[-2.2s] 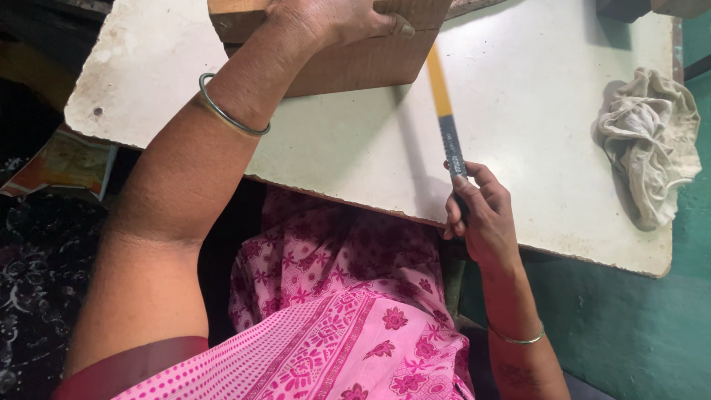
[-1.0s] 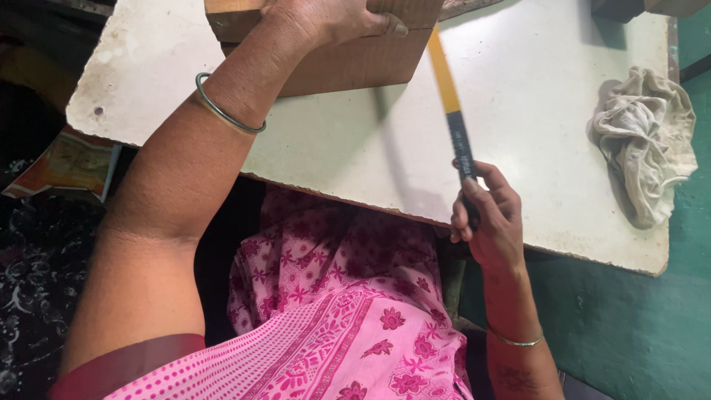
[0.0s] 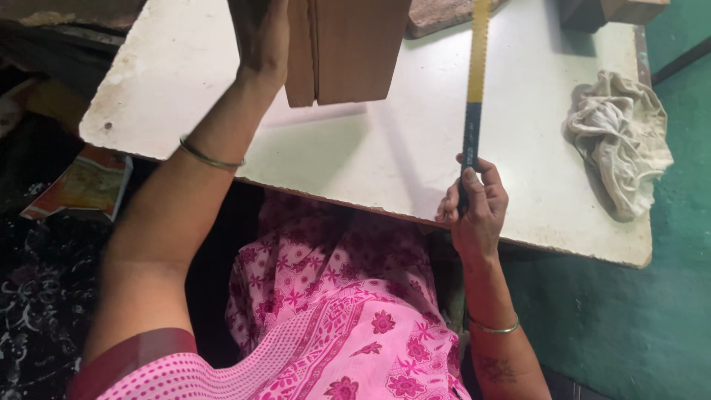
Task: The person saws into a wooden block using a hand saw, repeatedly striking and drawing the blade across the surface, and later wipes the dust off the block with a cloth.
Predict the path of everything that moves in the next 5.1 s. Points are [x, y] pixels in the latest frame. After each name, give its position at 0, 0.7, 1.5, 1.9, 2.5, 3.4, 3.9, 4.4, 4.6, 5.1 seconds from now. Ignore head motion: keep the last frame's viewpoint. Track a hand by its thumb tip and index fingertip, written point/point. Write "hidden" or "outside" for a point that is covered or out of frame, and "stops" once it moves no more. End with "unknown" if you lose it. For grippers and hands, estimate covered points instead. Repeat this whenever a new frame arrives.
large cracked wooden block: [327, 60] [337, 58] [339, 64] [337, 64] [335, 66] [338, 62] [331, 63] [325, 64] [316, 69] [326, 90]
yellow and black hacksaw blade: [473, 103] [404, 132] [420, 116] [410, 126] [433, 116] [408, 129] [408, 137] [414, 136] [413, 140] [356, 136]
right hand: [471, 170]/[460, 159] [421, 183]/[409, 178] [429, 187]/[412, 179] [424, 191]/[407, 185] [435, 188]/[415, 179] [421, 186]/[403, 184] [419, 189]/[404, 187] [424, 188]/[410, 185] [423, 190]/[410, 187] [391, 197]/[382, 198]

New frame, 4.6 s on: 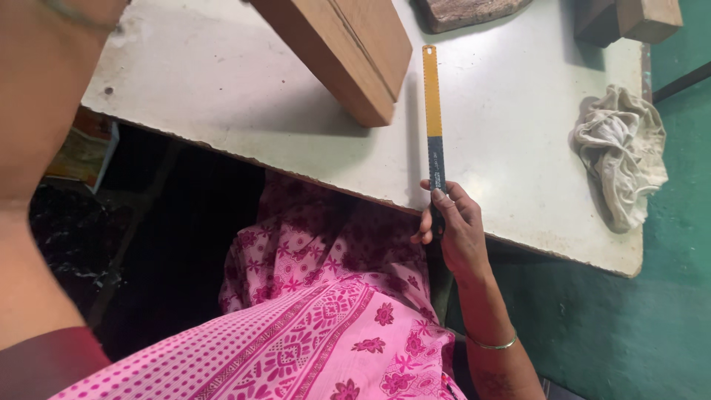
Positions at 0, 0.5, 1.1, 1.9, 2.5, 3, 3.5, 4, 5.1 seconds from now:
large cracked wooden block: [344, 44] [348, 69] [357, 69] [356, 69] [353, 64] [349, 67] [346, 68] [340, 68] [336, 70]
yellow and black hacksaw blade: [434, 137] [381, 125] [380, 110] [374, 113] [412, 114] [535, 102] [538, 100] [523, 98] [533, 40]
left hand: outside [250, 32]/[276, 34] [246, 53]/[243, 44] [239, 47]/[250, 48] [242, 44]/[240, 40] [239, 41]/[260, 46] [236, 44]/[246, 44] [234, 45]/[254, 58] [221, 47]/[245, 70]
right hand: [438, 190]/[422, 185] [409, 194]/[397, 194] [428, 166]/[423, 160] [419, 173]/[414, 167] [448, 180]/[443, 171] [524, 157]/[513, 157] [519, 154]/[516, 152] [507, 153]/[506, 152] [528, 89]/[524, 94]

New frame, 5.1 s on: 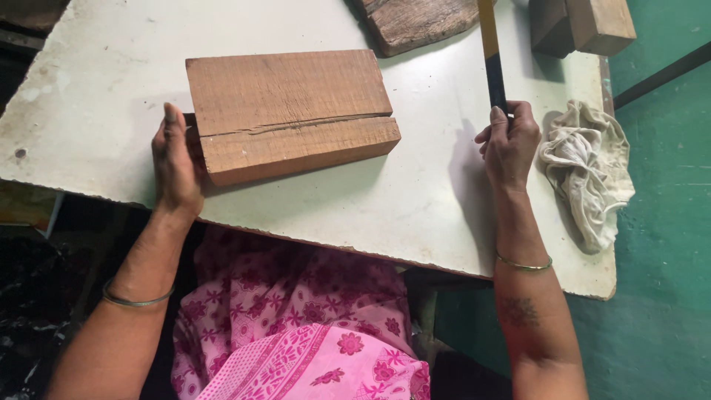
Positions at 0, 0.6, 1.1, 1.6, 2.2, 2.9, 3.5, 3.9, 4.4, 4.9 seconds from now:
large cracked wooden block: [292, 114] [309, 115] [347, 127] [332, 79] [318, 70] [308, 67] [288, 74] [288, 100] [281, 103] [276, 101]
yellow and black hacksaw blade: [492, 58] [460, 65] [453, 62] [445, 48] [449, 48] [493, 38] [496, 41] [434, 48] [336, 138] [355, 98]
left hand: [165, 114]/[197, 127] [225, 137]/[218, 121] [308, 195]/[300, 143] [288, 154]/[246, 106] [279, 153]/[233, 114] [273, 146]/[232, 117] [260, 137]/[225, 125] [216, 131]/[208, 131] [186, 115]/[206, 129] [181, 111]/[207, 121]
right hand: [493, 107]/[490, 112] [477, 110]/[473, 114] [473, 107]/[470, 110] [474, 103]/[470, 105] [487, 107]/[485, 116] [509, 105]/[505, 113] [512, 99]/[504, 106] [478, 111]/[467, 123] [411, 158]/[410, 166] [413, 149]/[411, 154]

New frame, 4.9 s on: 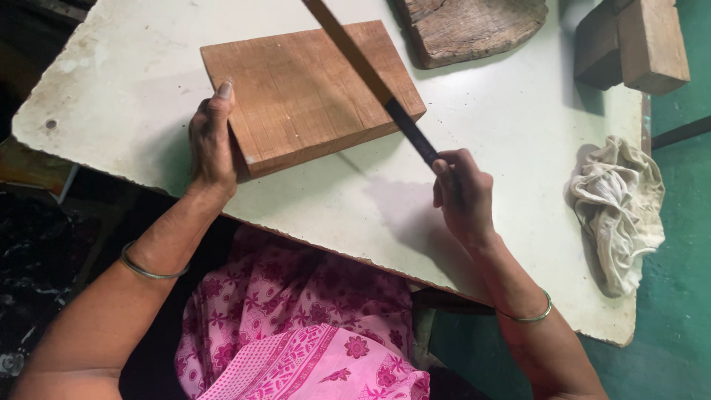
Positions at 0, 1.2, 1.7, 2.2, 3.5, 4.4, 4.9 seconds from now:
large cracked wooden block: [311, 96] [309, 88] [320, 88] [336, 88] [336, 93] stops
yellow and black hacksaw blade: [390, 103] [374, 106] [385, 101] [403, 93] [424, 95] [426, 94] [413, 96]
left hand: [219, 92]/[239, 105] [218, 85]/[235, 107] [239, 90]/[247, 113] [256, 100]/[261, 128] [245, 96]/[267, 124] [242, 95]/[266, 123] [238, 96]/[265, 118]
right hand: [440, 161]/[438, 166] [436, 151]/[432, 154] [440, 144]/[435, 151] [450, 141]/[452, 145] [477, 135]/[474, 150] [477, 130]/[480, 148] [471, 132]/[474, 148]

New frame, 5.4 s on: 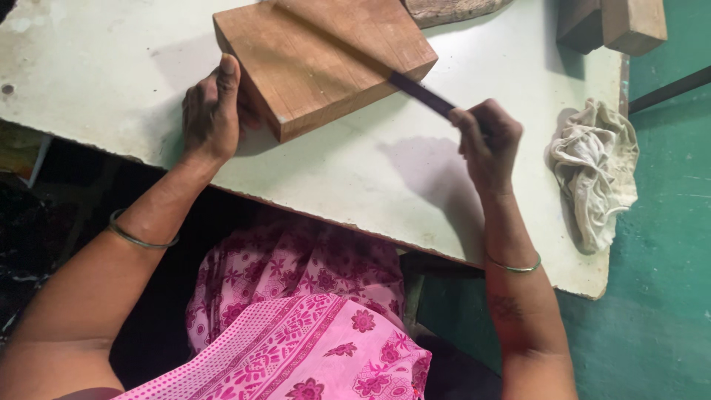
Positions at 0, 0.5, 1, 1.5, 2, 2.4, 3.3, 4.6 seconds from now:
yellow and black hacksaw blade: [394, 78] [376, 84] [397, 74] [399, 73] [429, 51] [395, 69] [424, 53] [405, 57]
right hand: [461, 109]/[463, 125] [453, 111]/[457, 126] [463, 107]/[464, 123] [464, 109]/[465, 125] [474, 102]/[475, 119] [464, 107]/[465, 122] [470, 104]/[463, 120] [460, 107]/[452, 123]

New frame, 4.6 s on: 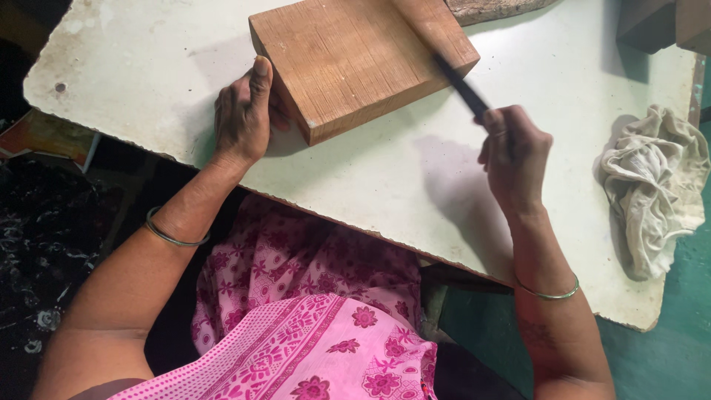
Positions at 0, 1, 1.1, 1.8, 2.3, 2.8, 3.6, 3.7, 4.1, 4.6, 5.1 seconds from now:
large cracked wooden block: [360, 61] [360, 61] [360, 59] [368, 40] [335, 48] [338, 51] [345, 49] [346, 50] [345, 51] [350, 50] [355, 12]
yellow and black hacksaw blade: [437, 58] [512, 57] stops
off-white cloth rag: [653, 186] [653, 186] [656, 168] [296, 29] [404, 6] [388, 30] [429, 31] [406, 23] [377, 50] [370, 49] [499, 24]
left hand: [257, 66]/[280, 97] [271, 65]/[280, 95] [272, 64]/[281, 94] [262, 64]/[277, 86] [277, 67]/[273, 98] [277, 65]/[272, 94] [282, 63]/[276, 91] [282, 62]/[275, 91] [281, 63]/[275, 95] [279, 59]/[274, 95] [290, 24]/[267, 15]
right hand: [493, 111]/[485, 127] [628, 146]/[691, 134] [626, 149]/[664, 130] [333, 67]/[324, 38] [454, 29]/outside [428, 35]/[423, 5] [478, 31]/outside [442, 40]/[421, 3] [441, 47]/[425, 20] [387, 52]/[373, 42] [577, 2]/outside

